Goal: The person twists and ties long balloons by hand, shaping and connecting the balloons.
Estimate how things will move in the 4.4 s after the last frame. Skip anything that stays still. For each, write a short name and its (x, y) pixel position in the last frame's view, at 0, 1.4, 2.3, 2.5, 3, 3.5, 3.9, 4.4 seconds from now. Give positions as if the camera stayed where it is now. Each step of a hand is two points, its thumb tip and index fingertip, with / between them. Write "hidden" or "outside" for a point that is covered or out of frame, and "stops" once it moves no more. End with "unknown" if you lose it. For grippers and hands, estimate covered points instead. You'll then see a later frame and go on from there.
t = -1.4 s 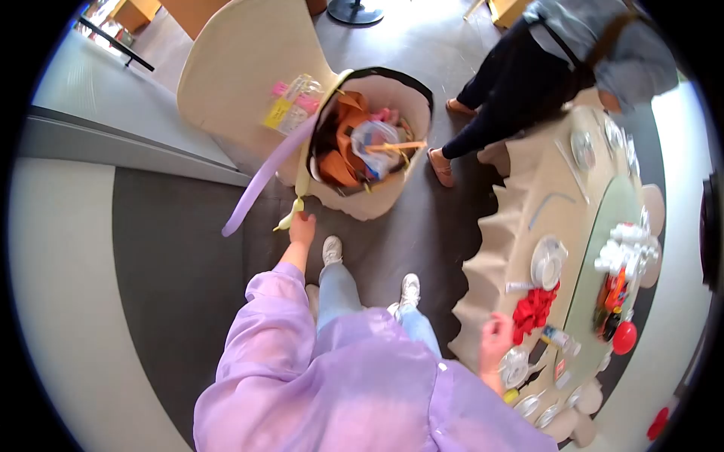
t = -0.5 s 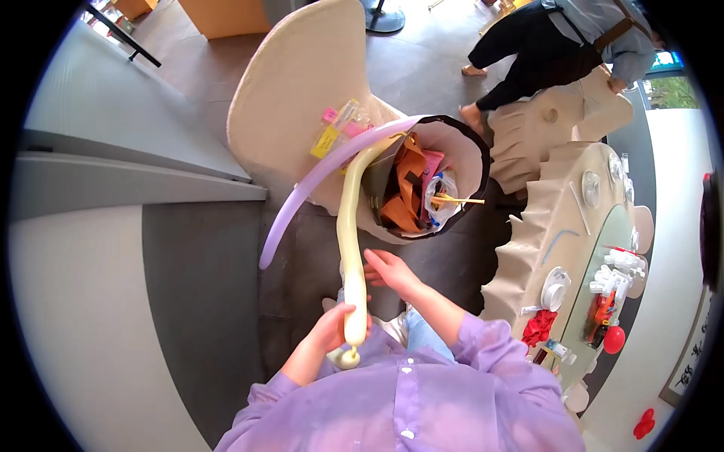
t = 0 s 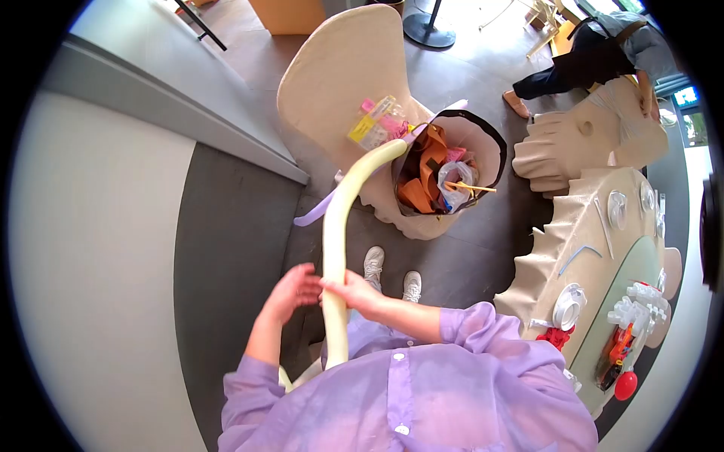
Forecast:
long pale yellow balloon: (334, 249) (504, 282) (423, 304) (415, 301) (408, 310) (403, 312) (390, 324) (474, 241)
left hand: (303, 269)/(314, 267) (438, 339)/(430, 311) (477, 273)/(492, 267) (475, 274)/(486, 269) (476, 287)/(486, 278) (471, 292)/(480, 282) (470, 304)/(475, 292) (410, 281)/(378, 241)
right hand: (322, 280)/(320, 279) (647, 276)/(646, 260) (505, 318)/(521, 293) (503, 321)/(518, 304) (513, 323)/(517, 318) (507, 330)/(510, 324) (505, 338)/(515, 318) (562, 305)/(575, 273)

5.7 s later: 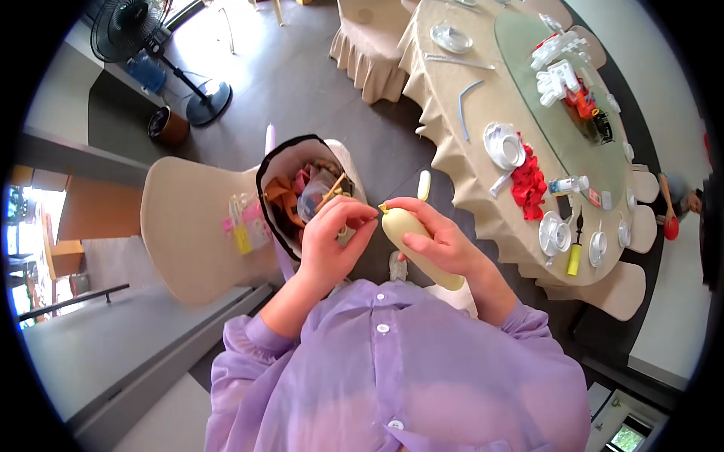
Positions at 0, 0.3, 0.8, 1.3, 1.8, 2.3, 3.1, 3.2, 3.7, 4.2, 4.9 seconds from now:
long pale yellow balloon: (436, 269) (460, 292) (436, 308) (440, 308) (443, 307) (459, 271) (447, 274) (445, 274) (444, 270) (407, 258) (397, 255)
left hand: (371, 224)/(370, 214) (400, 253)/(400, 247) (377, 274)/(376, 267) (384, 275)/(384, 270) (383, 277)/(383, 270) (394, 268)/(392, 261) (403, 284)/(399, 281) (399, 286)/(397, 285) (398, 288)/(394, 288) (399, 292)/(398, 288) (396, 282)/(392, 277)
right hand: (404, 236)/(390, 204) (429, 270)/(412, 245) (407, 291)/(390, 267) (413, 290)/(392, 270) (415, 291)/(394, 267) (407, 274)/(416, 268) (411, 283)/(413, 280) (408, 288)/(411, 285) (404, 292)/(408, 290) (408, 293)/(410, 289) (405, 285)/(413, 279)

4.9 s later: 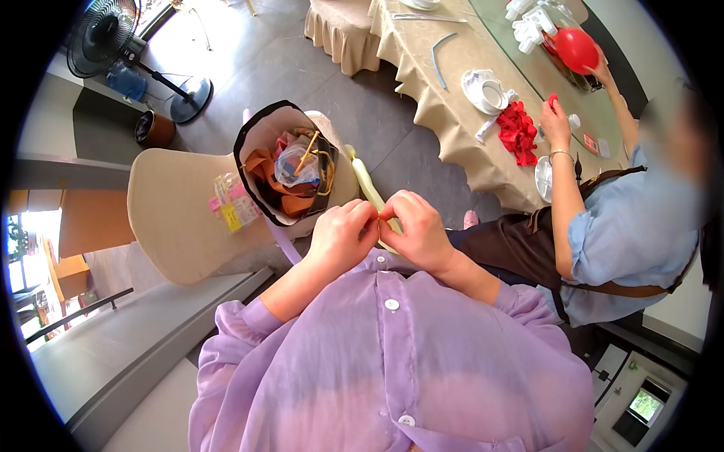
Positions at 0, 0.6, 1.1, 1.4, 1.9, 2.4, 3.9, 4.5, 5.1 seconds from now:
long pale yellow balloon: (371, 192) (375, 191) (376, 186) (372, 188) (369, 190) (377, 191) (344, 193) (348, 187) (363, 191)
left hand: (374, 223)/(369, 218) (370, 225)/(371, 224) (376, 220)/(372, 222) (370, 228)/(367, 230) (382, 227)/(381, 221) (380, 227)/(375, 222) (372, 248)/(369, 240) (367, 239)/(365, 233) (367, 238)/(363, 231)
right hand: (383, 225)/(391, 217) (386, 225)/(389, 218) (383, 222)/(387, 223) (382, 226)/(384, 224) (391, 223)/(393, 218) (388, 226)/(393, 220) (389, 246)/(390, 238) (381, 241)/(388, 236) (379, 234)/(386, 231)

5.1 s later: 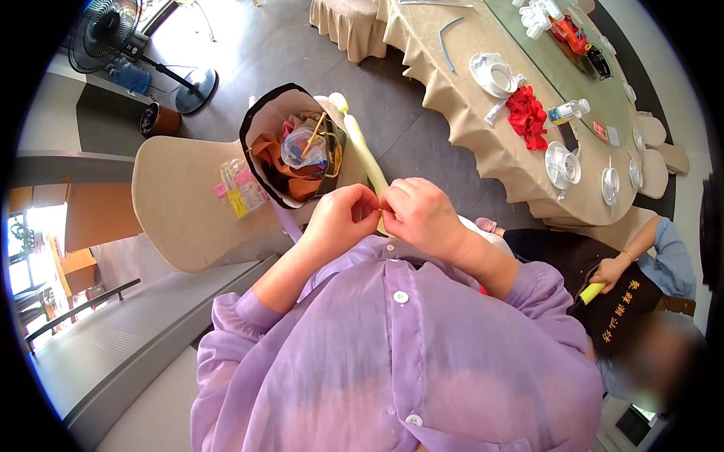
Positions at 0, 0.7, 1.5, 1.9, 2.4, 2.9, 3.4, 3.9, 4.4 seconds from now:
long pale yellow balloon: (371, 167) (360, 171) (367, 170) (351, 178) (339, 202) (354, 264) (344, 263) (284, 267) (346, 252)
left hand: (375, 216)/(371, 209) (372, 221)/(373, 218) (378, 218)/(376, 215) (392, 226)/(396, 210) (389, 237)/(395, 214) (378, 245)/(383, 241) (362, 244)/(362, 246) (359, 250)/(355, 245) (365, 256)/(366, 255)
right hand: (387, 211)/(395, 207) (389, 222)/(387, 216) (395, 221)/(401, 216) (406, 218)/(401, 212) (404, 242)/(395, 233) (387, 230)/(388, 233) (381, 243)/(385, 237) (373, 245)/(373, 240) (380, 254)/(384, 247)

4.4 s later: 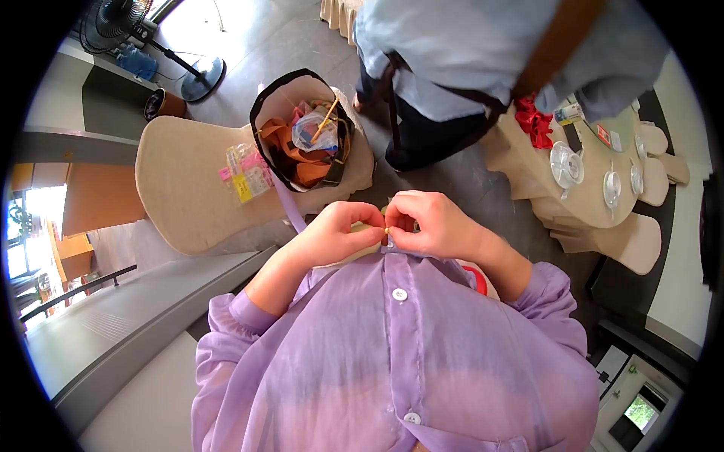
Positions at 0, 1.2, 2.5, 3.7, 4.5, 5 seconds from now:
long pale yellow balloon: (360, 228) (365, 160) (427, 149) (441, 161) (450, 167) (459, 154)
left hand: (380, 232)/(380, 233) (376, 204)/(378, 202) (381, 202)/(380, 196) (383, 185)/(378, 180) (381, 188)/(376, 180) (377, 183)/(372, 173)
right hand: (395, 230)/(399, 223) (387, 206)/(393, 205) (391, 202)/(398, 197) (393, 187)/(399, 180) (392, 190)/(399, 183) (394, 182)/(394, 173)

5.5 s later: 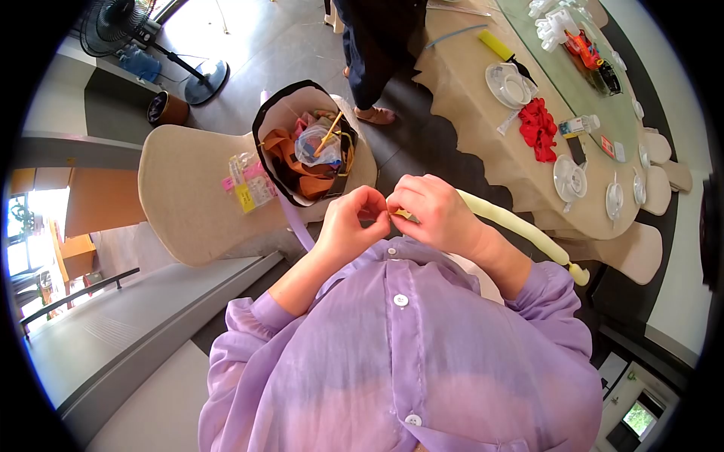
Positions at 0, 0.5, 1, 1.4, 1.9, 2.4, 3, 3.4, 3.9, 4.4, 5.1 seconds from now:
long pale yellow balloon: (484, 208) (463, 148) (432, 124) (433, 143) (434, 134) (439, 145) (466, 231) (480, 192) (490, 245) (504, 235) (499, 231)
left hand: (385, 215)/(381, 207) (378, 209)/(374, 203) (375, 214)/(373, 209) (370, 215)/(366, 207) (371, 221)/(369, 213) (378, 223)/(374, 215) (374, 212)/(369, 206) (379, 229)/(373, 219) (377, 218)/(379, 218) (381, 228)/(382, 227) (382, 223)/(383, 222)
right hand: (399, 216)/(402, 208) (392, 213)/(393, 213) (386, 214)/(388, 209) (384, 213)/(388, 206) (387, 217)/(392, 211) (389, 224)/(393, 219) (385, 221)/(395, 217) (388, 226)/(393, 218) (389, 224)/(393, 216) (394, 223)/(395, 218) (396, 212)/(400, 205)

